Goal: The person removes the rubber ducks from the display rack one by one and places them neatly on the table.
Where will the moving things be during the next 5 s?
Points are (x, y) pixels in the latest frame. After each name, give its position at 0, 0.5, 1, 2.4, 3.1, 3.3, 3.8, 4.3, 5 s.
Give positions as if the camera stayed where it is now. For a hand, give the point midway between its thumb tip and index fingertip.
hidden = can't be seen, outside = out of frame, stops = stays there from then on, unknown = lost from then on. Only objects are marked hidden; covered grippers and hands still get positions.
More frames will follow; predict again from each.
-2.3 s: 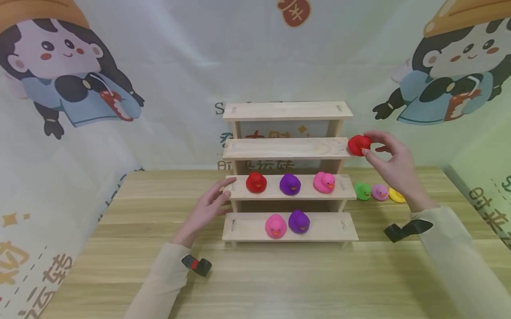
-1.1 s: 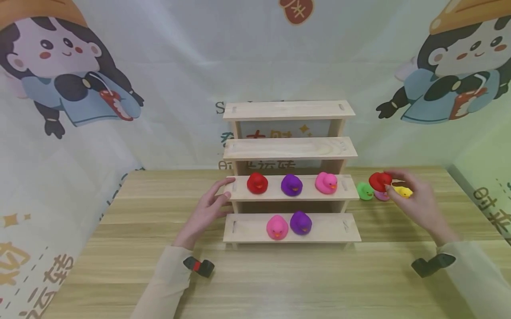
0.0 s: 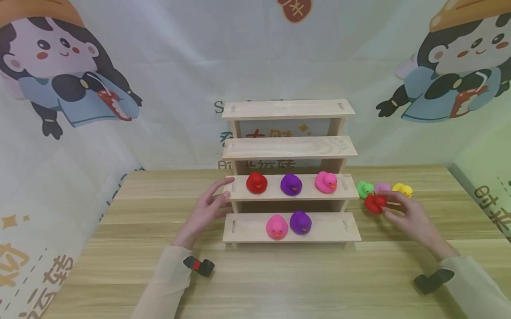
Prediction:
pink rubber duck: (326, 183) (326, 183) (326, 183) (326, 183) (326, 183) (326, 183) (324, 183) (332, 182) (351, 183)
right hand: (365, 199) (362, 203) (362, 201) (330, 176) (321, 180) (320, 182) (319, 181) (325, 180) (342, 181)

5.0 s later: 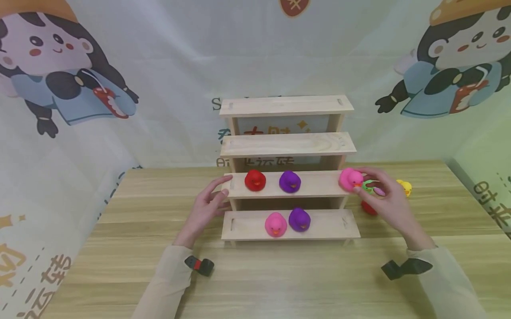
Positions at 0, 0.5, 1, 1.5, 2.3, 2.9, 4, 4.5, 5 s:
pink rubber duck: (350, 180) (369, 181) (383, 188) (395, 197) (395, 206) (392, 204) stops
right hand: (342, 178) (360, 180) (373, 187) (384, 195) (383, 202) (380, 202) (384, 193) (370, 189) (356, 186)

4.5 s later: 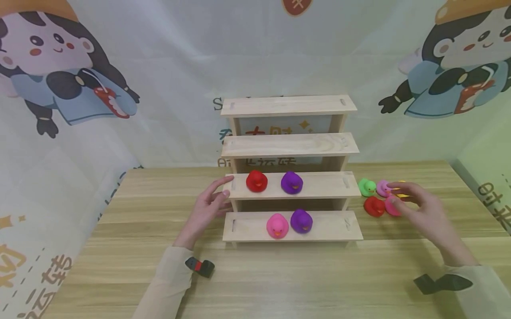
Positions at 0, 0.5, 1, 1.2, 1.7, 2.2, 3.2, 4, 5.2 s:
purple rubber duck: (291, 183) (291, 183) (291, 183) (291, 183) (291, 183) (291, 183) (294, 185) (308, 191) (361, 190)
right hand: (373, 191) (359, 187) (338, 180) (328, 179) (305, 181) (291, 179) (290, 182) (302, 188) (354, 188)

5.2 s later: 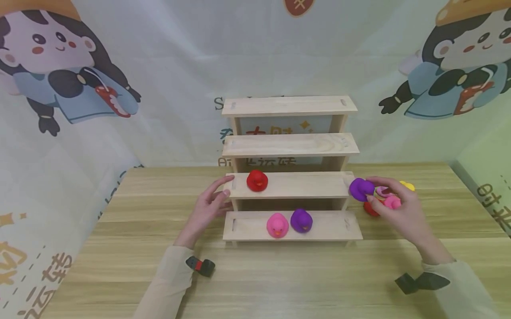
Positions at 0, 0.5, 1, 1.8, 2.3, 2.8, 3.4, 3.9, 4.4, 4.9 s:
purple rubber duck: (361, 190) (386, 190) (406, 196) (419, 205) (416, 208) stops
right hand: (354, 188) (377, 190) (395, 193) (407, 201) (404, 204) (404, 203) (398, 198) (383, 195) (361, 187) (341, 185)

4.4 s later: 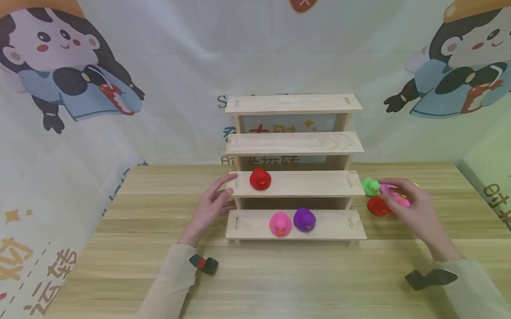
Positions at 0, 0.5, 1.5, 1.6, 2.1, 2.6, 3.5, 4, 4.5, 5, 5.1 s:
red rubber duck: (260, 179) (260, 179) (260, 179) (260, 179) (260, 179) (260, 179) (258, 180) (263, 184) (272, 186) (285, 188) (290, 188)
right hand: (365, 187) (345, 184) (315, 180) (311, 181) (291, 182) (267, 182) (255, 176) (256, 181) (266, 183) (280, 184) (285, 183)

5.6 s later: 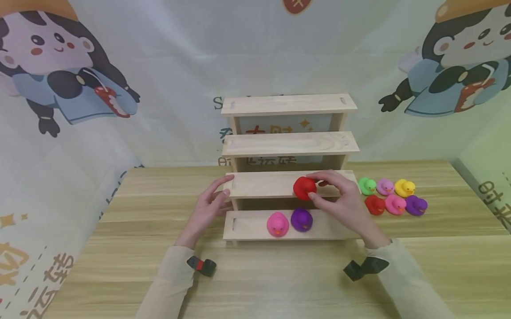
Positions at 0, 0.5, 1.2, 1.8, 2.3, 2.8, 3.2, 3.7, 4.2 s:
red rubber duck: (304, 189) (322, 190) (346, 191) (353, 196) (368, 201) (376, 210) (378, 218) (381, 221) (382, 222)
right hand: (299, 184) (315, 185) (339, 188) (346, 192) (360, 197) (367, 206) (369, 212) (370, 215) (371, 216)

